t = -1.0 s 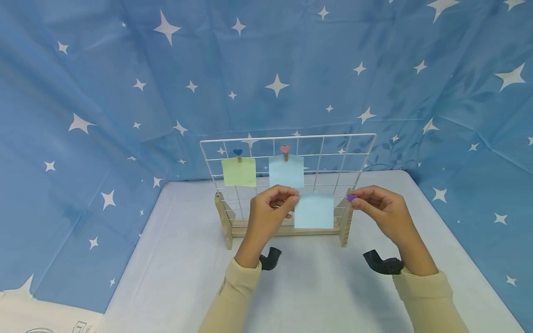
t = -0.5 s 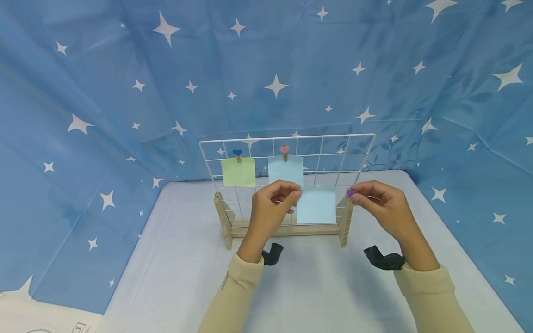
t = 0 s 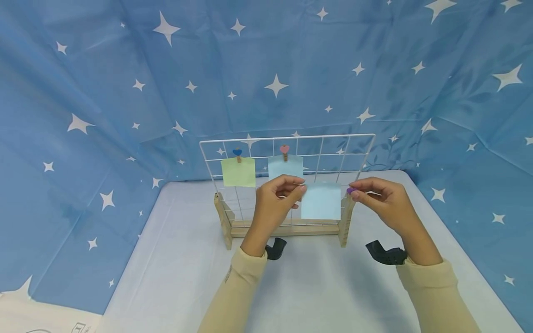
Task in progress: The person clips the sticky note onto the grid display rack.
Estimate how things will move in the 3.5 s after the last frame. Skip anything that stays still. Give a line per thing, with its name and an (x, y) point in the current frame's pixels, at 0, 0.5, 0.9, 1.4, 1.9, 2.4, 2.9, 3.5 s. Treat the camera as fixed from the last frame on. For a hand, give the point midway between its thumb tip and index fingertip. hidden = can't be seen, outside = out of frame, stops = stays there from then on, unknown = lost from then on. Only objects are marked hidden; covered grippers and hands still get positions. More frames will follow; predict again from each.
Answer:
light blue sticky note: (321, 202) (324, 198) (326, 195) (329, 189) (330, 183) (329, 177) (329, 173) (329, 169)
purple heart clothespin: (349, 192) (351, 189) (354, 187) (355, 181) (353, 174) (351, 169) (349, 163) (346, 155)
left hand: (310, 186) (315, 184) (317, 181) (320, 176) (321, 170) (321, 165) (321, 162) (321, 158)
right hand: (356, 192) (359, 189) (363, 186) (362, 180) (359, 172) (359, 167) (357, 161) (354, 152)

